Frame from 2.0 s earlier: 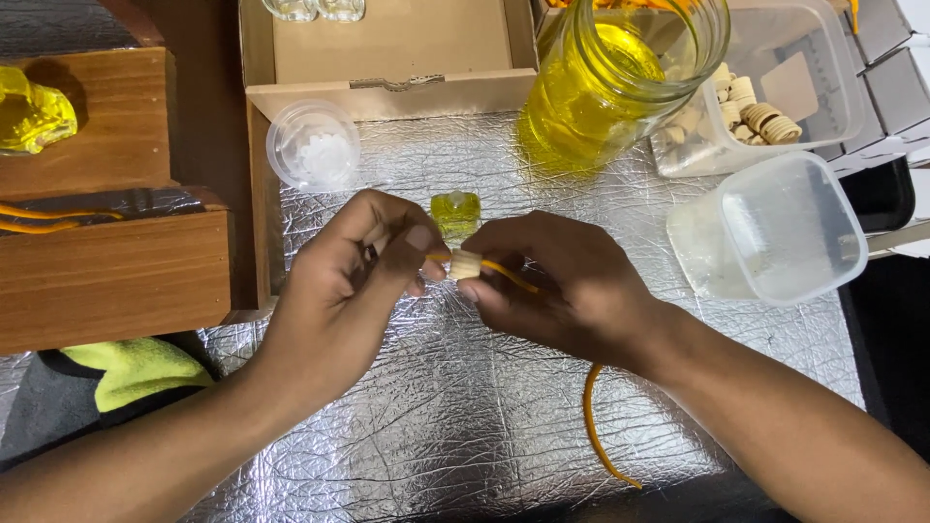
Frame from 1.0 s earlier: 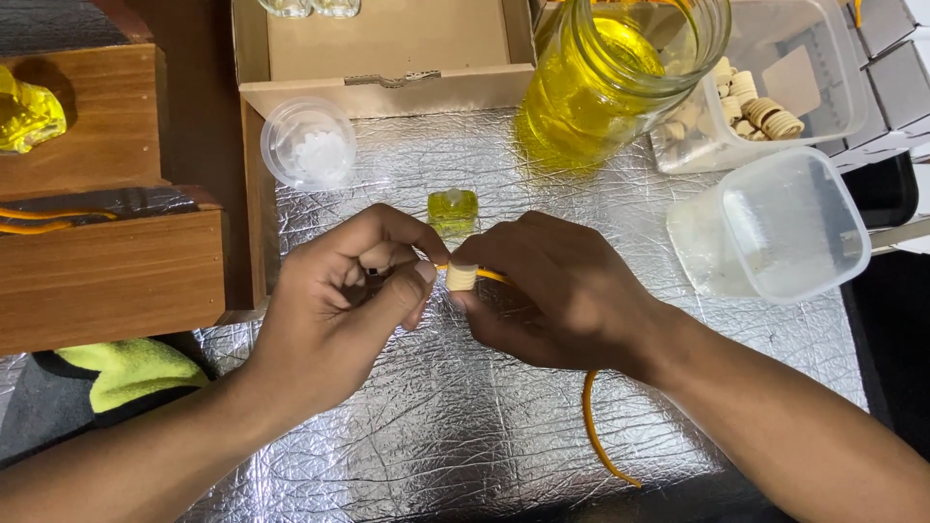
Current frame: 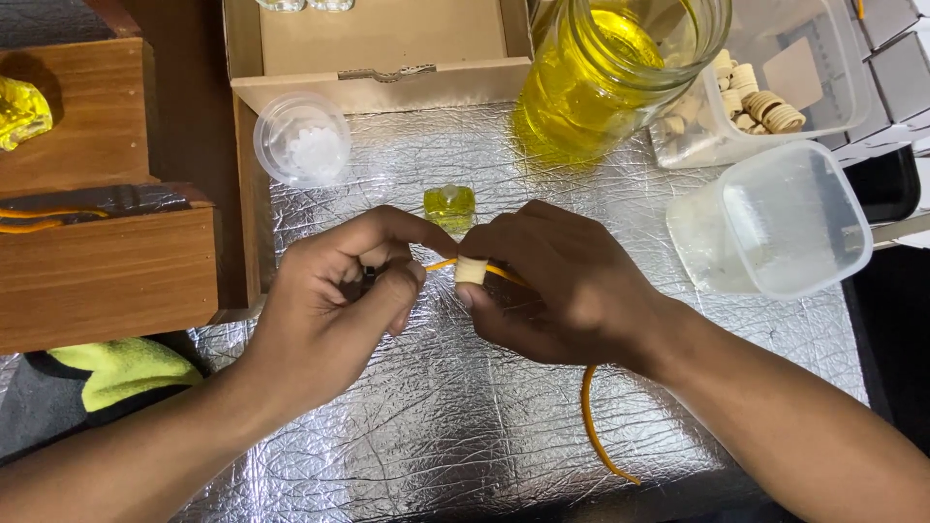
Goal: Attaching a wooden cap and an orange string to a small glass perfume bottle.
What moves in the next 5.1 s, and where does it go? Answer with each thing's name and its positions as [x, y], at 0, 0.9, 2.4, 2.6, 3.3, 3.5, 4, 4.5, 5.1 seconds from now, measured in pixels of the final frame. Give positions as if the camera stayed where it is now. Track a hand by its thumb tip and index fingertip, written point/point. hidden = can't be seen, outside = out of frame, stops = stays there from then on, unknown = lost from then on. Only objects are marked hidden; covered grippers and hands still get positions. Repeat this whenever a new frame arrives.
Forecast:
ribbed wooden cap: [471, 270] [467, 283] [465, 284] [467, 286] [464, 275] [466, 265] [466, 252] [464, 271] [468, 271]
orange string: [504, 275] [505, 296] [504, 301] [503, 304] [489, 287] [493, 280] [500, 266] [498, 286] [501, 285]
left hand: [418, 263]/[453, 254] [415, 267]/[459, 266] [431, 282]/[456, 277] [428, 282]/[462, 274] [418, 266]/[458, 252] [420, 260]/[456, 243] [421, 267]/[447, 239] [442, 270]/[448, 260] [446, 271]/[452, 263]
right hand: [463, 287]/[466, 256] [465, 304]/[467, 265] [453, 306]/[455, 266] [454, 308]/[458, 265] [457, 298]/[439, 247] [460, 291]/[452, 251] [466, 282]/[460, 232] [455, 300]/[447, 259] [462, 294]/[456, 261]

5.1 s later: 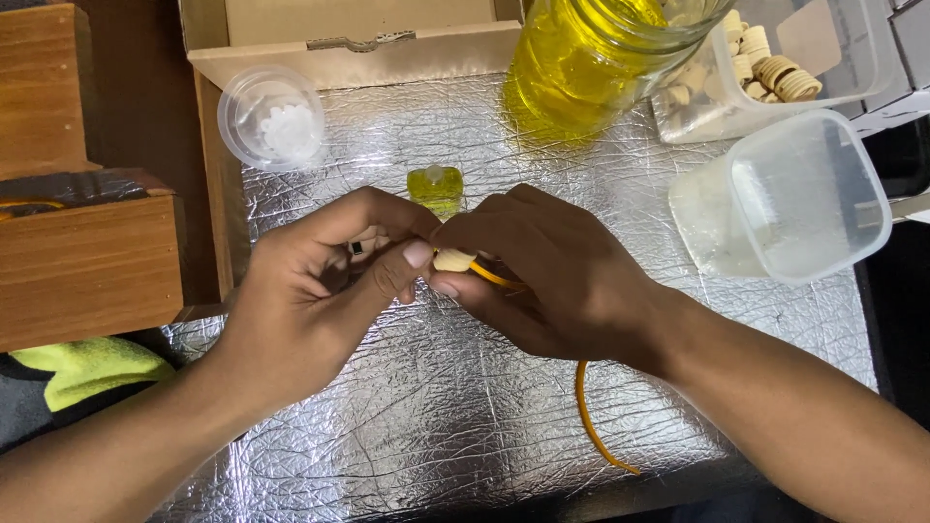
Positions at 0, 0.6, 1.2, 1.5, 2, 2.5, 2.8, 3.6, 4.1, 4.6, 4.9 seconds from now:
ribbed wooden cap: [453, 260] [459, 261] [462, 266] [468, 261] [464, 246] [461, 245] [487, 211] [468, 235] [495, 208] [449, 290] [535, 148]
orange string: [490, 275] [493, 280] [497, 287] [504, 283] [502, 265] [503, 251] [535, 220] [506, 233] [563, 361] [449, 389] [486, 263]
left hand: [430, 260]/[437, 251] [427, 266]/[434, 259] [422, 265]/[437, 255] [423, 267]/[439, 250] [442, 274]/[451, 250] [421, 253]/[436, 227] [419, 266]/[443, 200] [429, 267]/[439, 239] [425, 273]/[454, 216] [401, 270]/[487, 297] [450, 308]/[519, 304]
right hand: [448, 285]/[441, 249] [444, 287]/[448, 251] [451, 289]/[454, 256] [455, 287]/[459, 254] [448, 272]/[459, 242] [467, 267]/[456, 224] [492, 235]/[481, 184] [464, 258]/[452, 206] [492, 234]/[485, 190] [450, 315]/[440, 269] [523, 168]/[544, 122]

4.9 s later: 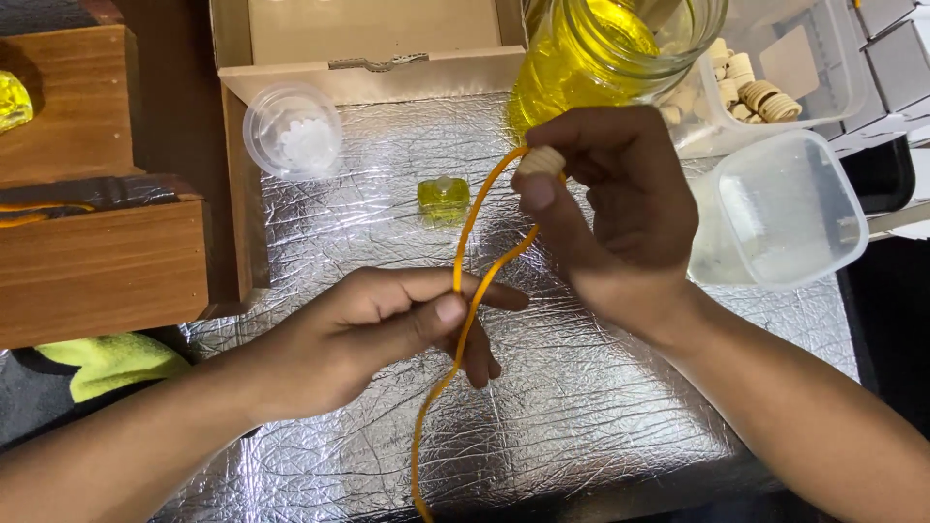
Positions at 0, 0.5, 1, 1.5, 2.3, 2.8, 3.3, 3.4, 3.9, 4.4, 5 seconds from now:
ribbed wooden cap: [541, 164] [538, 156] [461, 357] [482, 257] [483, 269] [505, 248] [490, 256] [489, 264] [460, 290] [458, 283] [461, 272]
orange string: [494, 269] [511, 284] [462, 413] [481, 343] [511, 357] [514, 340] [513, 343] [510, 348] [500, 289] [502, 283] [514, 356]
left hand: [462, 310]/[524, 308] [482, 373]/[482, 407] [368, 213]/[465, 227] [467, 353]/[475, 291] [423, 277]/[459, 252] [408, 307]/[429, 284] [435, 328]/[412, 334] [402, 292]/[402, 289] [436, 281]/[494, 241] [426, 264]/[485, 227] [439, 278]/[484, 257]
right hand: [529, 182]/[548, 141] [528, 173]/[545, 141] [454, 368]/[458, 365] [481, 286]/[469, 244] [474, 291]/[465, 254] [496, 262]/[493, 227] [483, 279]/[475, 239] [481, 285]/[474, 250] [455, 318]/[443, 280] [453, 310]/[439, 266] [455, 299]/[440, 272]

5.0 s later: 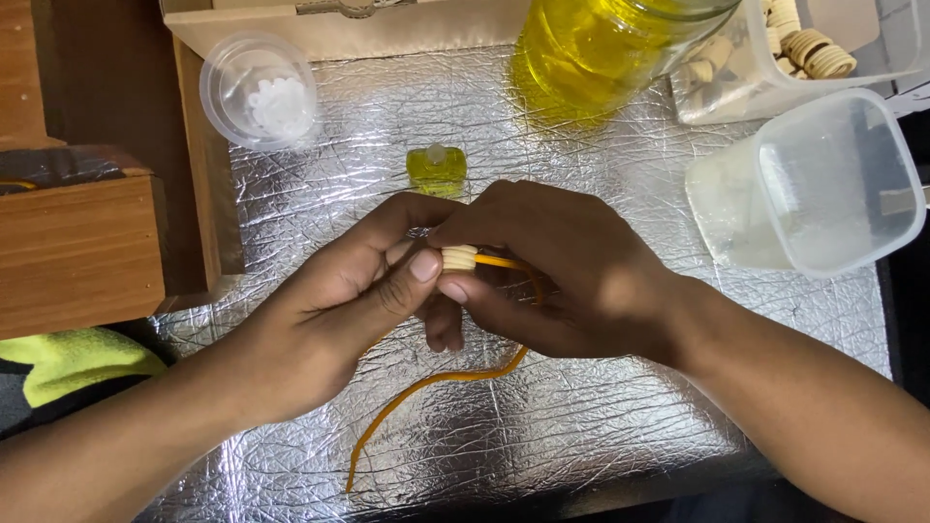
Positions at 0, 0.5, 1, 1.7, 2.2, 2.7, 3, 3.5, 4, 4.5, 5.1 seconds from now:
orange string: [519, 356] [518, 359] [511, 359] [508, 360] [508, 358] [506, 354] [507, 352] [507, 354] [508, 354] [509, 354] [494, 335]
left hand: [432, 268]/[486, 241] [434, 273]/[483, 243] [441, 274]/[475, 259] [438, 276]/[471, 259] [436, 269]/[479, 243] [434, 270]/[481, 223] [432, 266]/[475, 225] [434, 267]/[472, 236] [433, 267]/[473, 245] [436, 271]/[476, 243] [428, 255]/[473, 232]
right hand: [451, 291]/[434, 258] [447, 291]/[430, 274] [440, 295]/[434, 295] [443, 292]/[432, 274] [438, 288]/[424, 276] [443, 290]/[432, 257] [445, 289]/[432, 251] [443, 286]/[434, 253] [440, 281]/[431, 257] [439, 283]/[439, 263] [438, 286]/[430, 238]

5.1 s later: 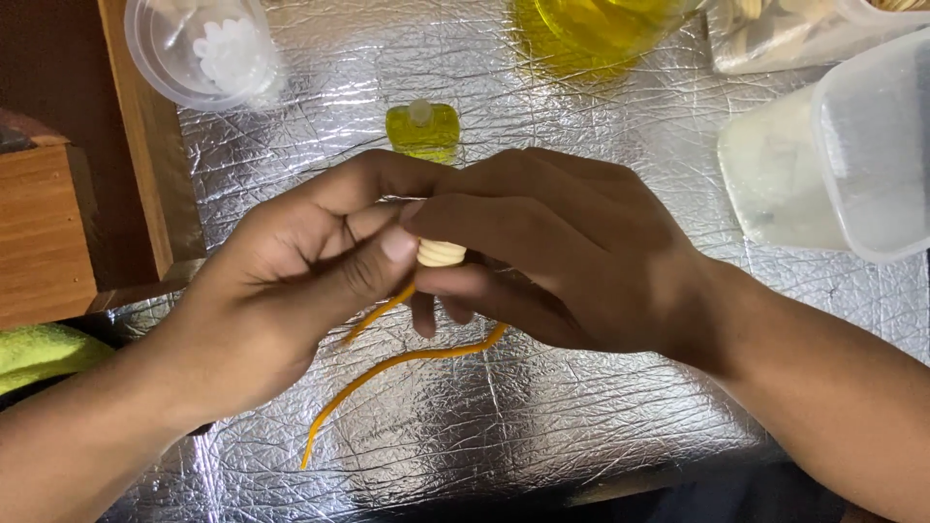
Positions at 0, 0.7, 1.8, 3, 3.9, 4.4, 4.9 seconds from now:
ribbed wooden cap: [440, 253] [455, 218] [426, 249] [448, 193] [489, 101] [514, 64] [496, 94]
orange string: [493, 337] [505, 311] [476, 326] [419, 331] [479, 242] [487, 242] [486, 260]
left hand: [411, 244]/[468, 212] [403, 224]/[428, 227] [385, 264]/[370, 273] [387, 242]/[420, 287] [476, 420]/[497, 417] [462, 493]/[498, 482] outside
right hand: [426, 279]/[413, 223] [448, 250]/[437, 179] [446, 284]/[433, 168] [442, 234]/[449, 155] [467, 129]/[488, 108] [501, 87]/[518, 69] [472, 110]/[501, 95]

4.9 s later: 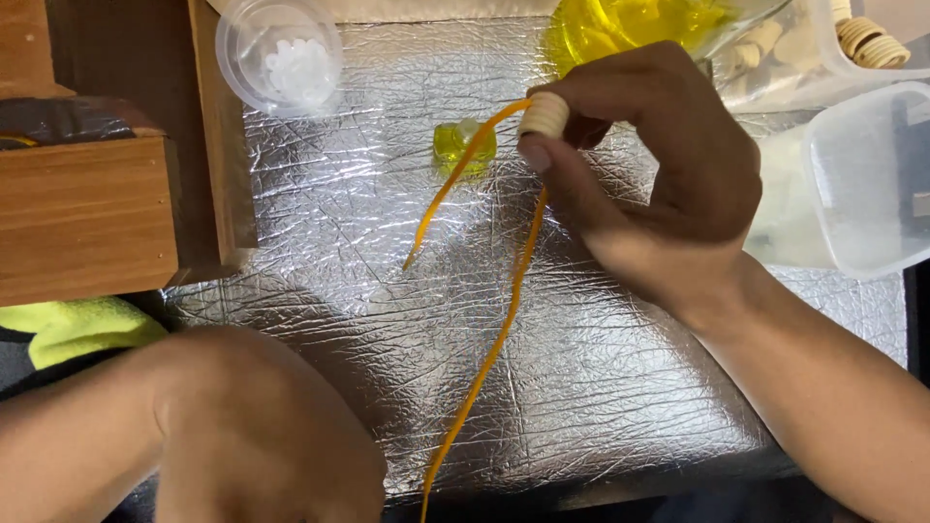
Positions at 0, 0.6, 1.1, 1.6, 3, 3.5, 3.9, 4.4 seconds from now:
ribbed wooden cap: [543, 116] [489, 208] [484, 219] [485, 213] [488, 227] [499, 202] [503, 199] [511, 199]
orange string: [525, 259] [527, 307] [528, 319] [532, 318] [543, 324] [532, 309] stops
left hand: outside/[247, 510] [404, 199]/[405, 250] [456, 218]/[454, 194] [451, 216]/[455, 200] [453, 218]/[469, 216] [440, 200]/[477, 186] [438, 203]/[480, 177] [440, 209]/[486, 178]
right hand: [522, 129]/[548, 117] [480, 229]/[492, 183] [474, 249]/[483, 194] [471, 241]/[492, 191] [464, 255]/[492, 211] [481, 230]/[509, 185] [484, 223]/[513, 182] [493, 219]/[519, 180]

